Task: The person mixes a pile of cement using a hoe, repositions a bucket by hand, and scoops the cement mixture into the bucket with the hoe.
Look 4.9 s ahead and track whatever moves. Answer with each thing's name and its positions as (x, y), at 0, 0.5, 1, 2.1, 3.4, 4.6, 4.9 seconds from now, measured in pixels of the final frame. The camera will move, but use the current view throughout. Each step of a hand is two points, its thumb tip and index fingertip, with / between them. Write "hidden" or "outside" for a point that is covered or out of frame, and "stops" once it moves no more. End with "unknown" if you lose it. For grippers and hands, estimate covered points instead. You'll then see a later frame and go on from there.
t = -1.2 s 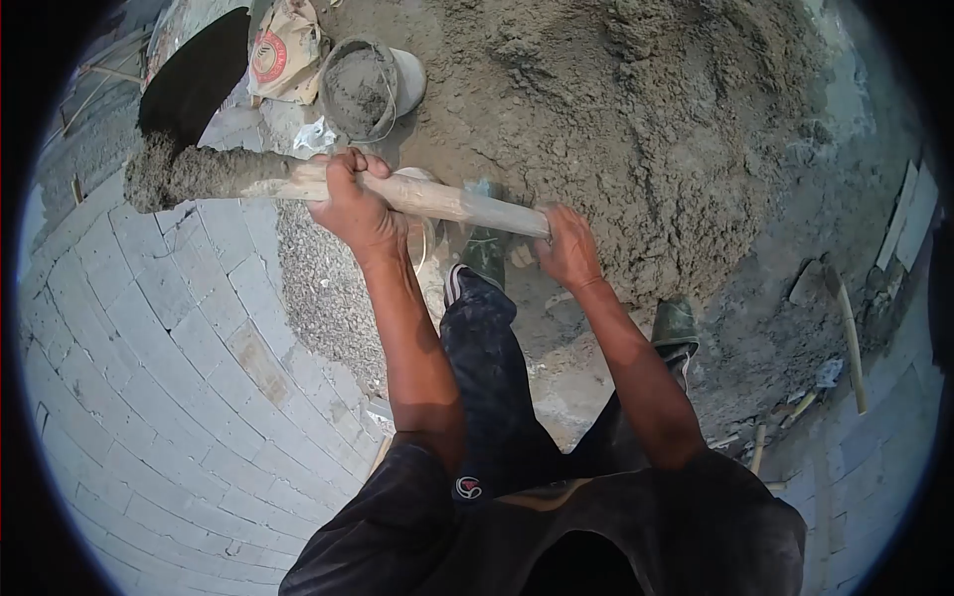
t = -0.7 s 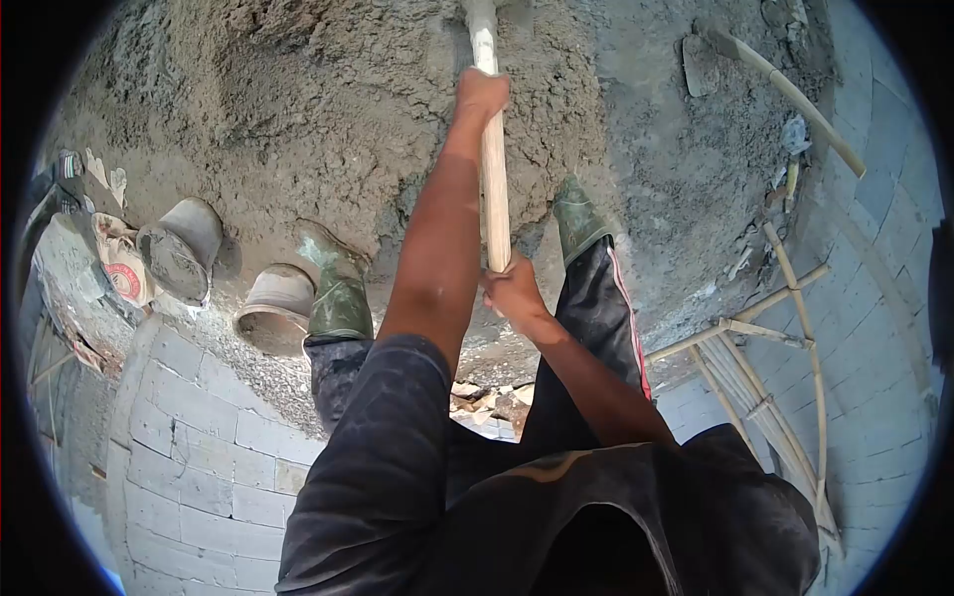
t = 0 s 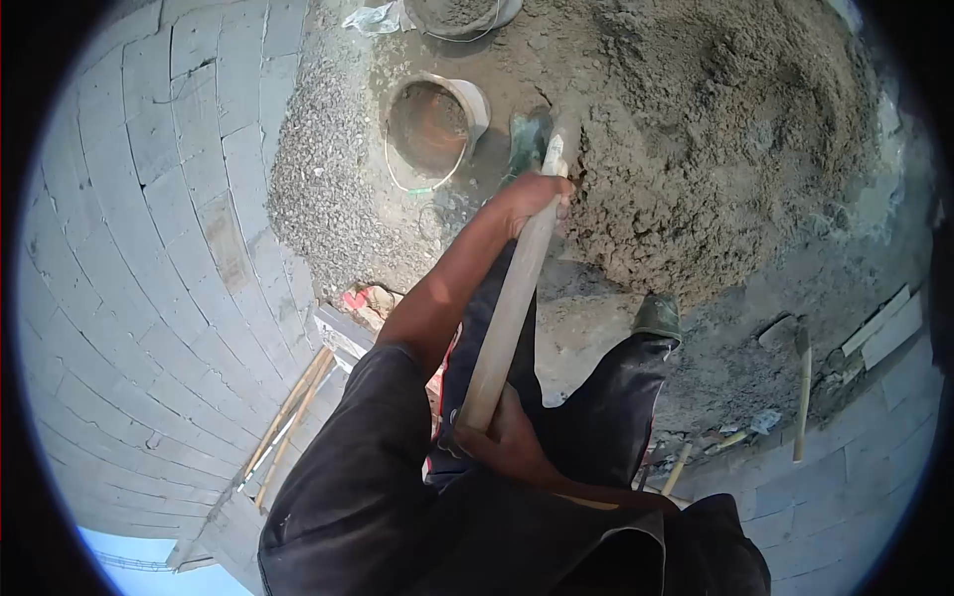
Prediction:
wooden-handled hoe: (540, 221) (411, 182) (568, 182) (423, 206) (457, 281) (605, 268) (488, 277)
left hand: (572, 191)/(568, 193) (433, 173)/(430, 173) (587, 185)/(580, 188) (448, 201)/(445, 201) (481, 237)/(482, 242) (616, 245)/(612, 248) (519, 261)/(519, 265)
right hand: (462, 428)/(478, 380) (563, 277)/(567, 260) (632, 327)/(636, 307) (596, 289)/(590, 262) (474, 485)/(507, 416) (577, 377)/(600, 345) (535, 474)/(564, 407)

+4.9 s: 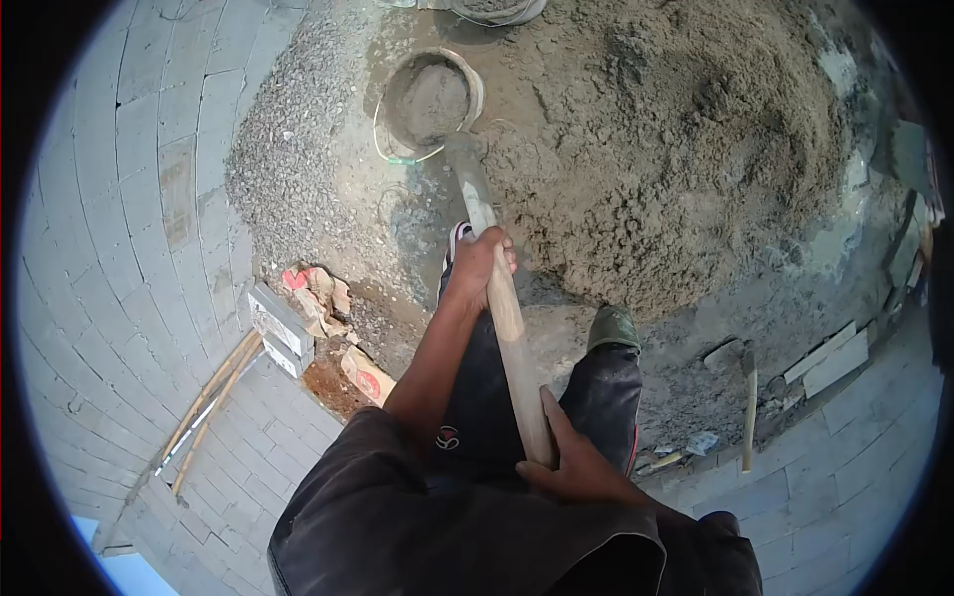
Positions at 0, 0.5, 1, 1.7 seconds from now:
wooden-handled hoe: (486, 235) (416, 207) (571, 162) (560, 132)
left hand: (513, 230)/(512, 235) (459, 233)/(442, 210) (425, 217)/(394, 205) (400, 185)/(380, 181)
right hand: (526, 455)/(555, 382) (588, 285)/(596, 269) (628, 233)/(627, 217) (613, 176)/(617, 167)

